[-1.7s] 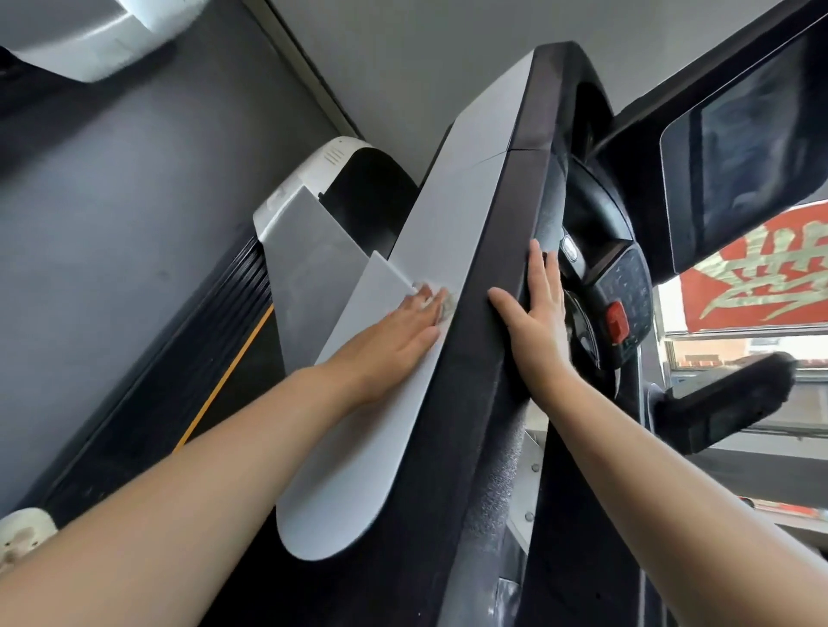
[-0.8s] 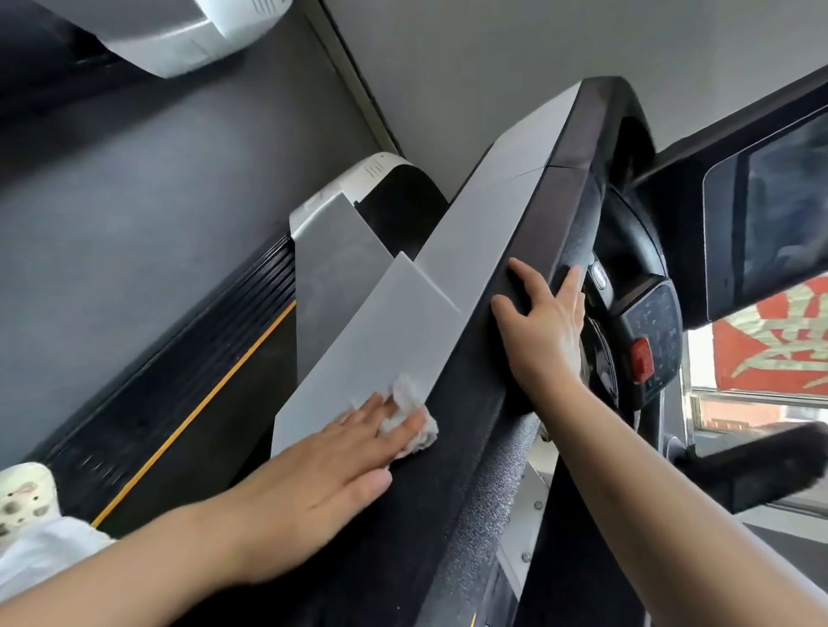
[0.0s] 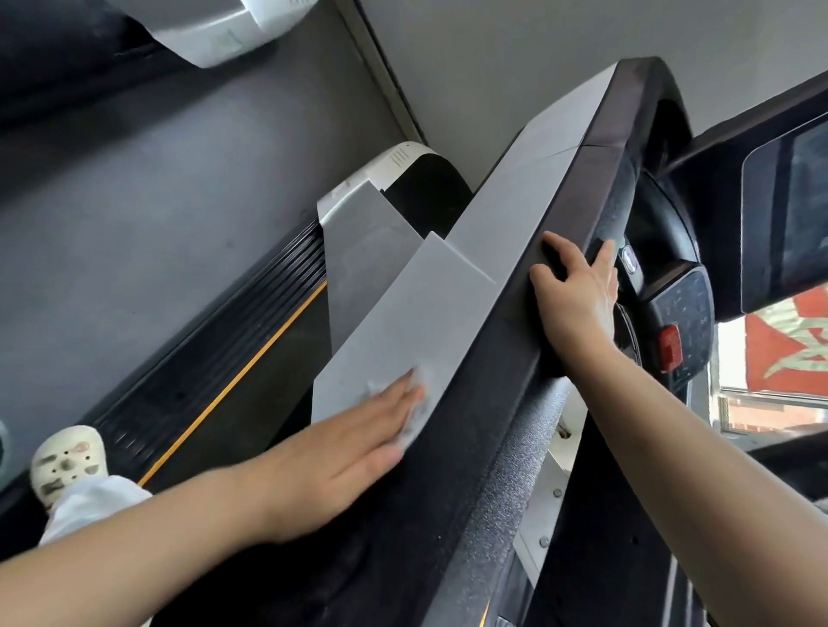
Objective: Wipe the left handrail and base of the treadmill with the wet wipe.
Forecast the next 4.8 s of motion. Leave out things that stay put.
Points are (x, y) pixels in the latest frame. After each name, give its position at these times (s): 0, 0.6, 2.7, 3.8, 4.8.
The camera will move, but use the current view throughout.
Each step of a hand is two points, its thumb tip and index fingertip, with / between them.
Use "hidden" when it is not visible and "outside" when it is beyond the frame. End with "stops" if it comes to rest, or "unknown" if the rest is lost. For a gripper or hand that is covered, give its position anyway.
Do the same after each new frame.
white wet wipe: (411, 405) (375, 536) (353, 331) (403, 298) (493, 267)
left hand: (411, 456)/(427, 376) (369, 577)/(396, 481) (378, 342)/(379, 318) (410, 304)/(408, 279) (495, 280)/(495, 256)
right hand: (542, 265)/(548, 226) (545, 266)/(547, 225) (546, 267)/(545, 226) (543, 270)/(544, 226) (561, 228)/(595, 187)

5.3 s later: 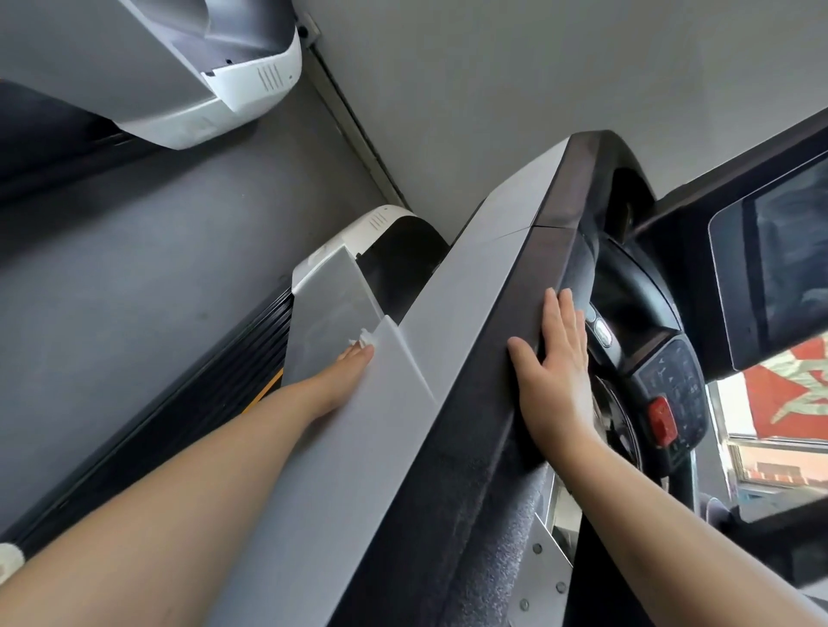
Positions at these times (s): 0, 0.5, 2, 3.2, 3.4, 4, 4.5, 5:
white wet wipe: (364, 340) (451, 389) (411, 318) hidden hidden hidden (515, 285) (522, 267)
left hand: (374, 349)/(370, 339) (463, 431)/(444, 369) (430, 318)/(416, 339) (483, 344)/(477, 314) (451, 299)/(440, 286) (487, 292)/(475, 280) (524, 322)/(514, 279) (461, 257)/(449, 283)
right hand: (513, 333)/(552, 281) (510, 329)/(545, 279) (515, 339)/(557, 275) (521, 340)/(551, 276) (520, 340)/(553, 276) (523, 338)/(550, 276) (548, 278)/(559, 238) (543, 226)/(538, 192)

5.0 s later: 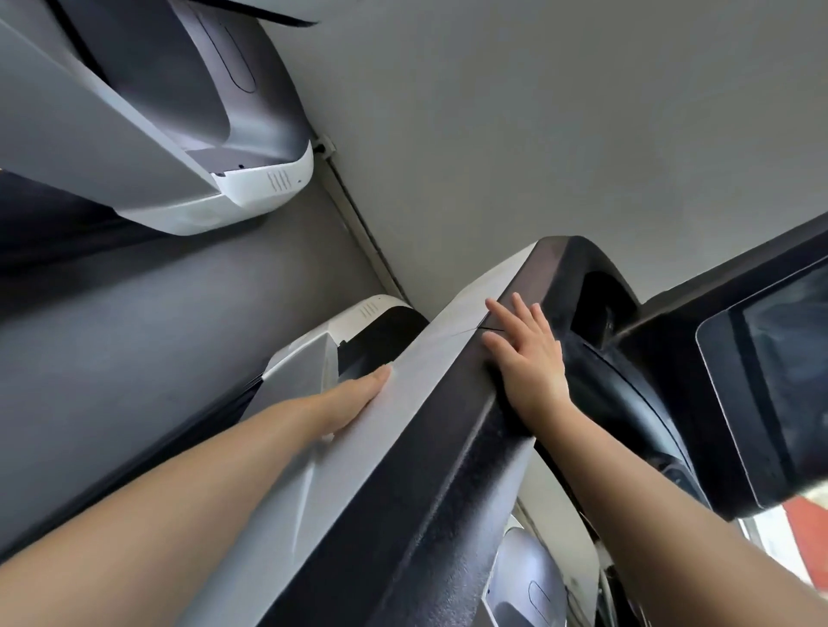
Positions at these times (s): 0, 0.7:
white wet wipe: (452, 375) (470, 349)
left hand: (398, 357)/(395, 384) (462, 381)/(464, 344)

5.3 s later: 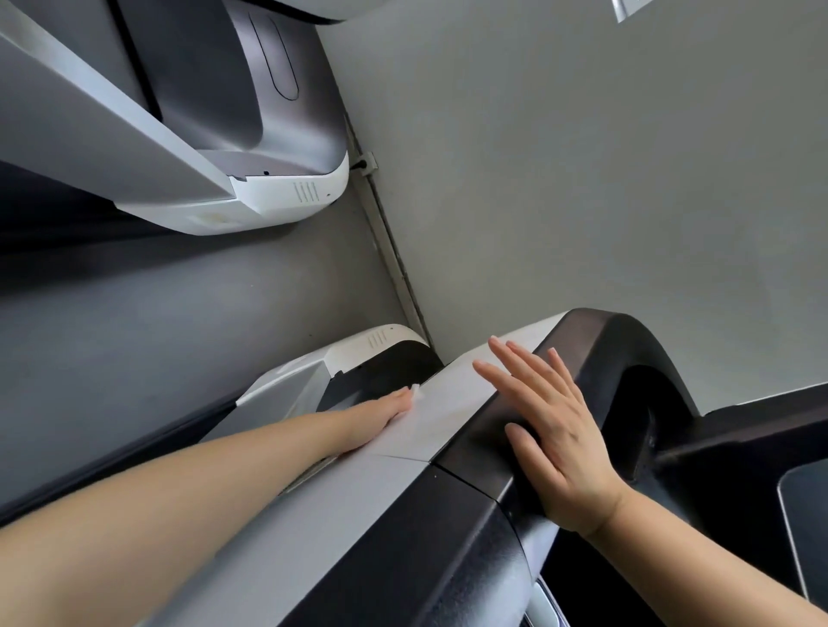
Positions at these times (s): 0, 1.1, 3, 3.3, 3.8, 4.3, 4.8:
white wet wipe: (415, 392) (466, 424) (568, 420) (577, 352) (590, 419) (605, 371) (585, 464)
left hand: (420, 387)/(418, 378) (435, 490)/(469, 416) (548, 446)/(583, 398) (553, 370)/(567, 342) (547, 482)/(599, 422) (577, 379)/(606, 362) (603, 523)/(620, 491)
right hand: (509, 422)/(471, 354) (511, 424)/(488, 336) (617, 375)/(618, 340) (604, 367)/(613, 336) stops

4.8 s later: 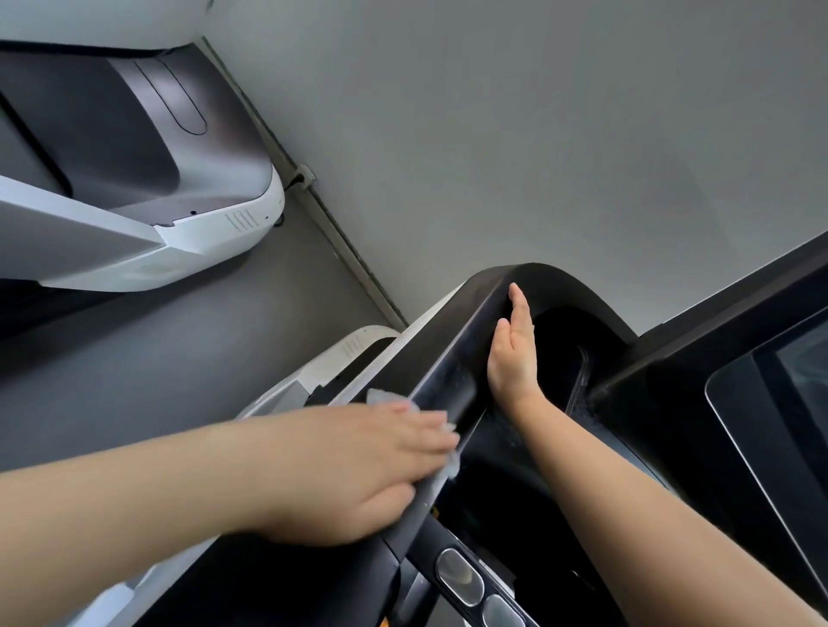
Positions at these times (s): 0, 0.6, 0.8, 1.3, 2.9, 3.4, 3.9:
white wet wipe: (427, 427) (425, 416) (453, 417) (457, 389) hidden hidden (391, 331)
left hand: (423, 482)/(482, 443) (423, 464)/(467, 457) (444, 425)/(480, 421) (443, 396)/(468, 380) unknown
right hand: (504, 322)/(513, 286) (503, 322)/(510, 288) (502, 322)/(510, 289) (504, 317)/(503, 276) (479, 293)/(485, 251) stops

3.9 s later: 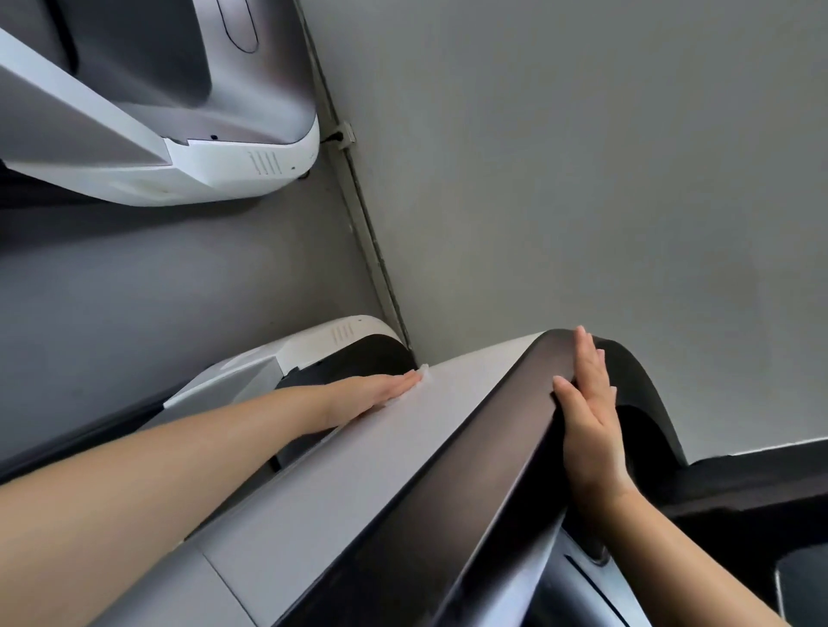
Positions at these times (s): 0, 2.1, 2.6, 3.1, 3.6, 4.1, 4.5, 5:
white wet wipe: (423, 375) hidden hidden (519, 355) (550, 384) (626, 368) (645, 383) (629, 381)
right hand: (563, 379)/(586, 320) (529, 386)/(485, 376) (531, 384)/(487, 375) (561, 383)/(545, 352) (605, 385)/(584, 345) (649, 446)/(656, 392) (638, 443)/(652, 389) (641, 444)/(655, 389)

